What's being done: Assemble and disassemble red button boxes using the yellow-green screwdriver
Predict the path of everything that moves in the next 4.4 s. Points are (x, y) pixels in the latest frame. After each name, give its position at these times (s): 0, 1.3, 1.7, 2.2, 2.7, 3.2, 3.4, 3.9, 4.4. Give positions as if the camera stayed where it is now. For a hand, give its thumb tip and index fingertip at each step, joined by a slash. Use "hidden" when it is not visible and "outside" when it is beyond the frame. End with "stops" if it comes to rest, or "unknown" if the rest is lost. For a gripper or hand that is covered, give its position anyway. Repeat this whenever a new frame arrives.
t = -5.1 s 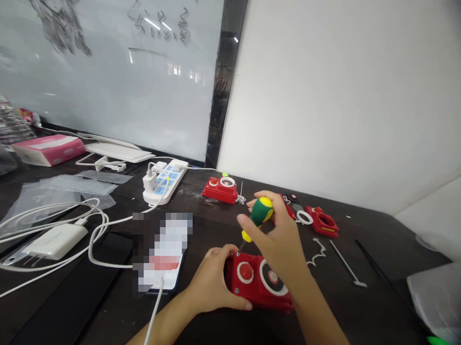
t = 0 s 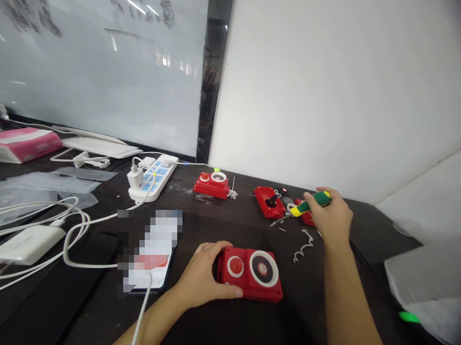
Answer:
yellow-green screwdriver: (304, 207) (299, 206) (310, 205) (257, 240) (250, 243) (253, 243) (246, 250) stops
left hand: (238, 298)/(232, 247) (238, 296)/(232, 247) (234, 301)/(233, 247) (236, 294)/(229, 239) (236, 292)/(230, 239) (236, 293)/(229, 240) (238, 292)/(232, 241) stops
right hand: (307, 194)/(315, 190) (300, 195)/(306, 191) (315, 196)/(321, 177) (257, 236)/(261, 209) (250, 240)/(252, 217) (250, 237)/(259, 217) (236, 245)/(251, 226) (238, 239)/(250, 212) (236, 239)/(249, 217)

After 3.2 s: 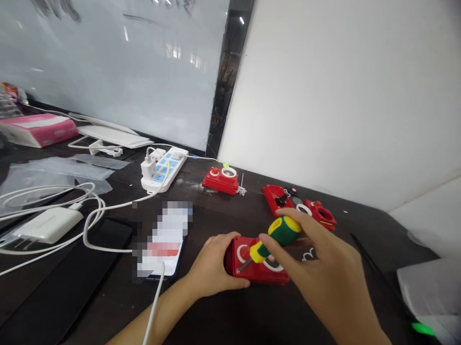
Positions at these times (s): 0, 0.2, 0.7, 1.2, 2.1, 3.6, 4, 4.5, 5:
yellow-green screwdriver: (271, 241) (266, 246) (266, 244) (266, 243) (265, 242) (268, 242) (267, 243) (260, 238) (265, 242)
left hand: (245, 288)/(239, 236) (249, 287)/(243, 237) (251, 290)/(243, 234) (253, 290)/(245, 234) (252, 283)/(245, 238) (251, 283)/(247, 241) (252, 284)/(248, 237) (250, 283)/(247, 242) (250, 280)/(248, 243)
right hand: (268, 234)/(278, 215) (256, 240)/(270, 223) (258, 235)/(271, 209) (256, 235)/(270, 213) (258, 237)/(273, 220) (257, 225)/(264, 227) (256, 228)/(274, 224) (263, 215)/(257, 205) (287, 225)/(263, 221)

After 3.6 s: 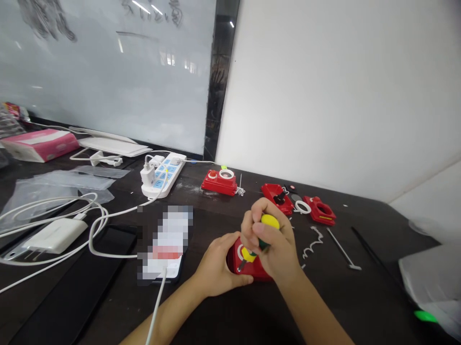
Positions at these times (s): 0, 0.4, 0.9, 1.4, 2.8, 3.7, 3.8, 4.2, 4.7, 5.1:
yellow-green screwdriver: (260, 238) (259, 239) (253, 235) (256, 237) (250, 238) (255, 240) (260, 239) (255, 233) (259, 237) (249, 237)
right hand: (249, 222)/(256, 224) (248, 226)/(266, 221) (255, 213)/(250, 204) (275, 221)/(255, 218) (265, 233)/(248, 221) (258, 235)/(254, 216) (246, 237)/(260, 220) (269, 218)/(252, 210) (279, 222)/(257, 215) (261, 222)/(243, 210)

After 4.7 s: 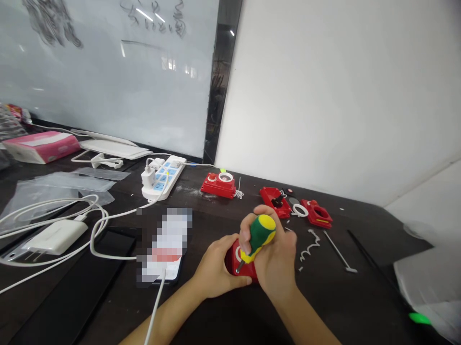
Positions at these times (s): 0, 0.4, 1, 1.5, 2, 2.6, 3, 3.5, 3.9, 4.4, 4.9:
yellow-green screwdriver: (256, 238) (247, 238) (252, 237) (244, 237) (253, 238) (253, 235) (255, 235) (251, 235) (256, 237) (249, 233) (250, 233)
right hand: (275, 224)/(255, 217) (258, 223)/(242, 212) (247, 231)/(252, 217) (240, 238)/(245, 223) (252, 236)/(251, 226) (269, 212)/(254, 217) (257, 220)/(256, 220) (258, 220)/(251, 215) (258, 225)/(258, 221) (254, 219)/(251, 215) (261, 219)/(249, 217)

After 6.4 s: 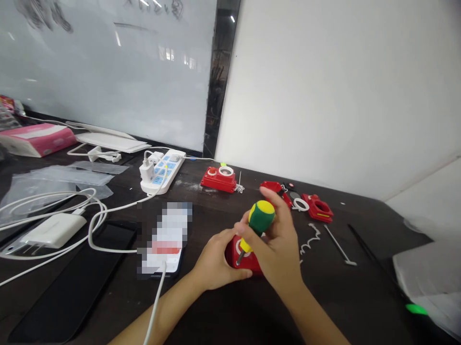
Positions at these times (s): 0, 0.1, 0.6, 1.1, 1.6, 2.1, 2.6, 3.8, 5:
yellow-green screwdriver: (256, 225) (257, 227) (258, 225) (253, 225) (257, 232) (264, 228) (264, 231) (269, 232) (264, 236)
right hand: (240, 222)/(257, 194) (238, 222)/(264, 198) (242, 222)/(260, 197) (245, 229)/(255, 185) (243, 231)/(252, 209) (265, 233)/(263, 204) (263, 235)/(257, 197) (268, 236)/(262, 204) (263, 234)/(256, 216)

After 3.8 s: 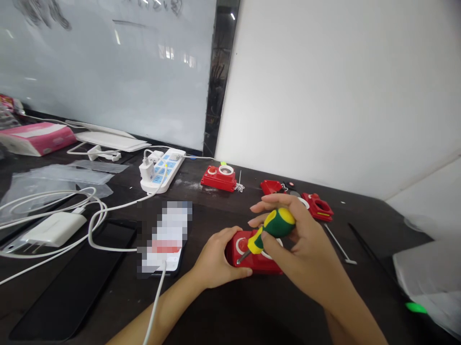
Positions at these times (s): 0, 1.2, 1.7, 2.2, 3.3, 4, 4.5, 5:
yellow-green screwdriver: (269, 231) (264, 235) (262, 234) (265, 238) (278, 231) (355, 198) (326, 212) (318, 208)
small silver screw: (238, 262) (238, 262) (237, 262) (238, 262) (239, 258) (274, 206) (292, 232) (290, 228)
right hand: (268, 234)/(262, 203) (263, 233)/(256, 215) (257, 236)/(251, 208) (254, 240)/(259, 226) (278, 234)/(274, 210) (352, 191)/(370, 178) (327, 204)/(330, 199) (319, 201)/(324, 198)

